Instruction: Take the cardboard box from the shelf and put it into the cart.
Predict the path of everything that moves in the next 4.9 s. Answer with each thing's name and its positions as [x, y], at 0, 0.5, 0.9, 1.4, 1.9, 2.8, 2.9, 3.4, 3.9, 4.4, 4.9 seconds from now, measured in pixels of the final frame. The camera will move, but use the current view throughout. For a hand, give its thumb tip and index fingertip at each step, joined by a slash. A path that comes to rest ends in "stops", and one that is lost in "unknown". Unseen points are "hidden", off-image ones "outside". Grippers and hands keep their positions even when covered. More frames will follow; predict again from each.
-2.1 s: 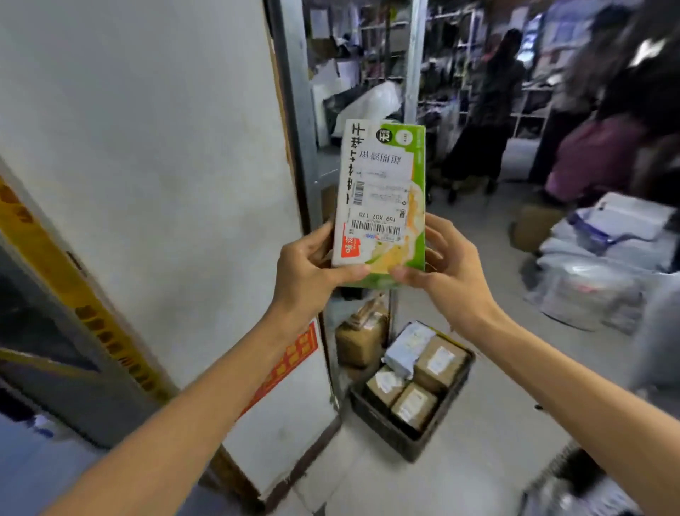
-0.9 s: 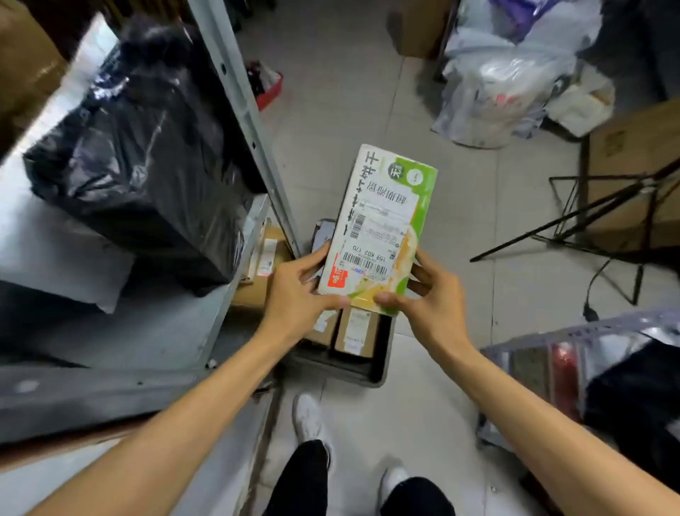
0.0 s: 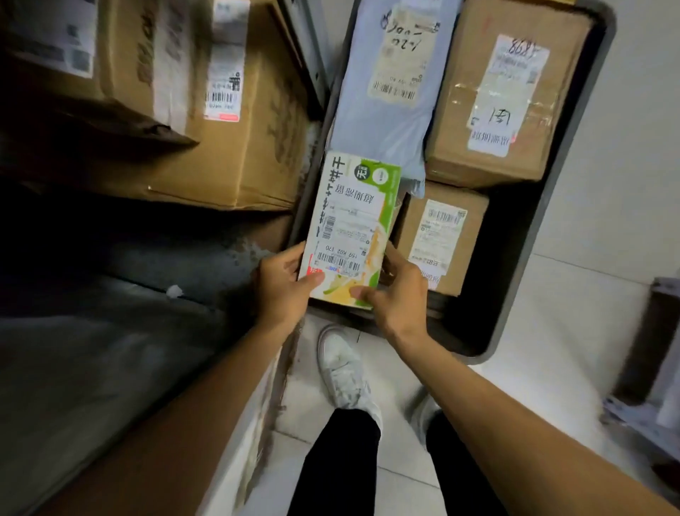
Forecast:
green and white cracker box: [350, 230] [345, 233] [353, 262] [353, 262] [353, 262] hidden hidden hidden hidden hidden hidden
left hand: [318, 280]/[312, 237] [311, 283]/[303, 254] [468, 383]/[441, 276] unknown
right hand: [354, 293]/[372, 241] [359, 297]/[369, 267] outside/[588, 361] unknown

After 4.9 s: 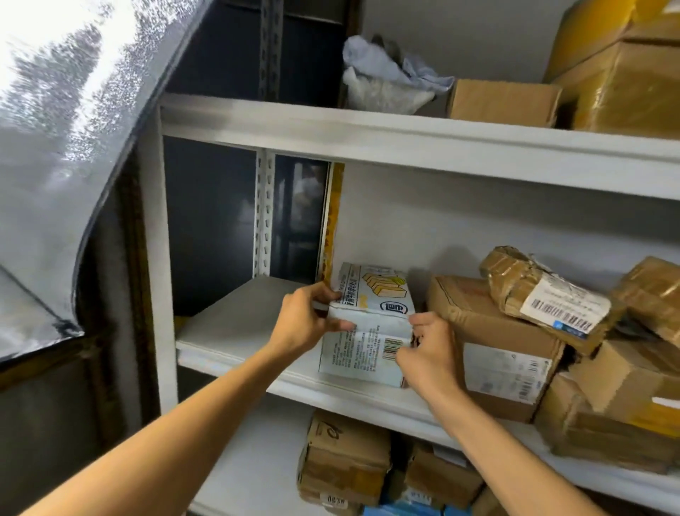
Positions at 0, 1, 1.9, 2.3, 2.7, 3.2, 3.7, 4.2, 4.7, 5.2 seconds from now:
pale blue toast box: [368, 326] [357, 318] [329, 288] [343, 293] [333, 285] [336, 293] [339, 265] [335, 289] [328, 312] [338, 318]
left hand: [356, 325]/[344, 304] [337, 310]/[328, 308] [293, 353]/[296, 296] [310, 334]/[294, 273] [310, 327]/[294, 253] [269, 271]/[297, 268] [297, 277]/[301, 249] [312, 269]/[302, 269] [307, 290]/[306, 288] [389, 282]/[379, 263]
right hand: [396, 358]/[404, 320] [373, 311]/[392, 307] [364, 343]/[385, 272] [366, 334]/[374, 294] [363, 296]/[365, 275] [358, 295]/[365, 253] [370, 270]/[373, 229] [353, 282]/[371, 270] [344, 301]/[358, 289] [376, 297]/[396, 281]

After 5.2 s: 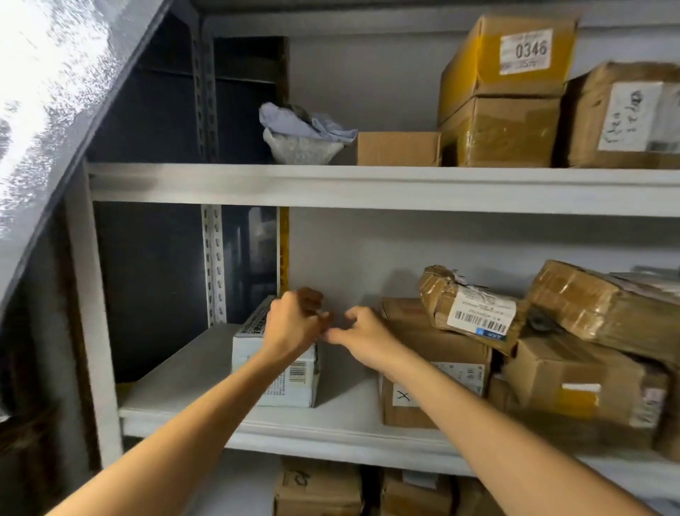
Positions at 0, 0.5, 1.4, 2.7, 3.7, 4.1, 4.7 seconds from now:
small crumpled brown parcel: [473, 309] [477, 309] [391, 271] [352, 273] [296, 281] [291, 298] [290, 300]
left hand: [330, 313]/[321, 296] [459, 270]/[442, 287] [372, 315]/[353, 265] [318, 249]/[320, 257] [267, 294]/[266, 279] [267, 314]/[264, 301] [423, 326]/[403, 309]
right hand: [318, 330]/[339, 311] [505, 283]/[521, 295] [406, 313]/[423, 280] [388, 245]/[382, 248] [313, 316]/[322, 298] [306, 328]/[315, 311] [440, 307]/[447, 306]

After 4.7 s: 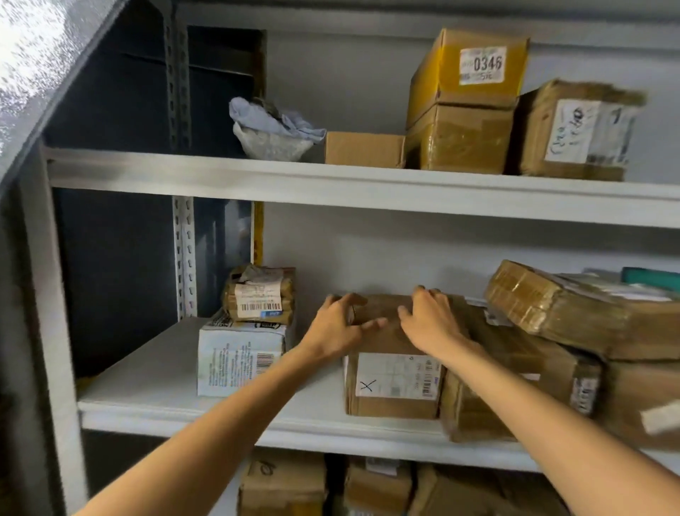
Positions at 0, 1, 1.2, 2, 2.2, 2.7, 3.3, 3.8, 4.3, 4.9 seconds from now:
cardboard box with X-marked label: [393, 360] [370, 334] [372, 307] [373, 290] [363, 306] [354, 321] [370, 357] [446, 456] outside outside
left hand: [384, 320]/[367, 304] [351, 329]/[350, 304] [342, 318]/[347, 262] [352, 332]/[321, 298] [356, 326]/[321, 278] [348, 314]/[314, 284] [365, 355]/[313, 309] [454, 481]/[349, 375] outside outside
right hand: [402, 302]/[409, 301] [385, 309]/[400, 319] [397, 278]/[402, 299] [421, 308]/[421, 281] [403, 290]/[399, 297] [375, 317]/[383, 300] [390, 342]/[391, 314] [469, 425]/[462, 384] outside outside

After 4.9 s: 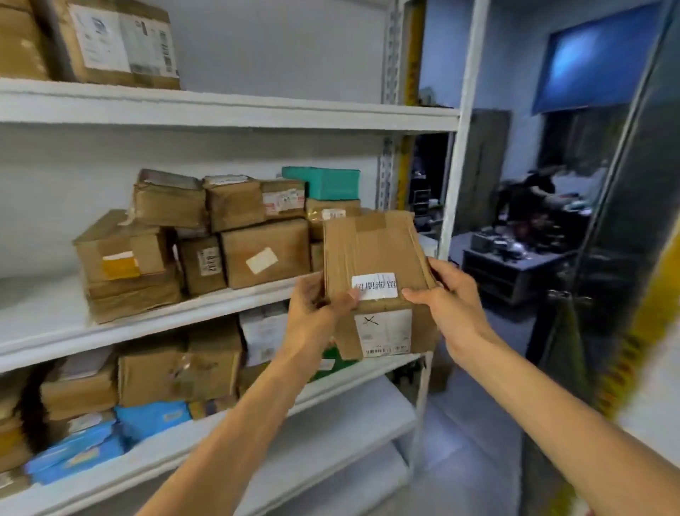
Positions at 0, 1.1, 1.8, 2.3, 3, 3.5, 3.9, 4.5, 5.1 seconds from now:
cardboard box with X-marked label: [378, 283] outside hidden hidden outside outside outside outside hidden
left hand: [362, 289]/[330, 275] outside unknown
right hand: [400, 294]/[406, 260] outside unknown

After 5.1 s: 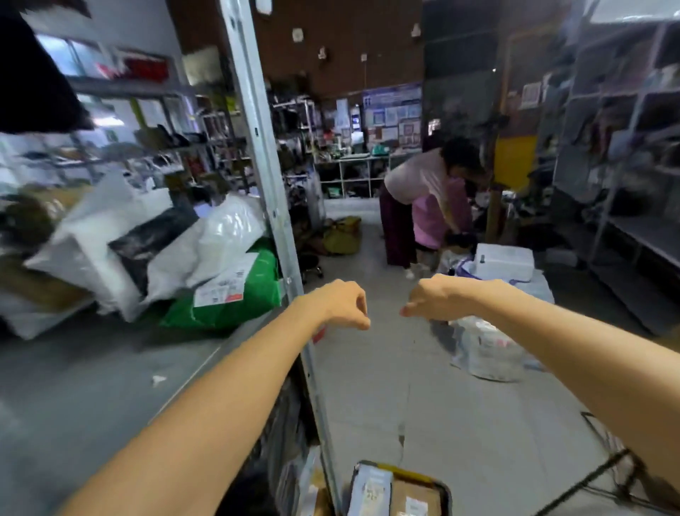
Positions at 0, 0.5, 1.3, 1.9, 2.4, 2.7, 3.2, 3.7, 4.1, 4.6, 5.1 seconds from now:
left hand: [366, 326]/[363, 319] [243, 461]/[228, 441] unknown
right hand: [400, 310]/[423, 315] [289, 413]/[288, 389] unknown

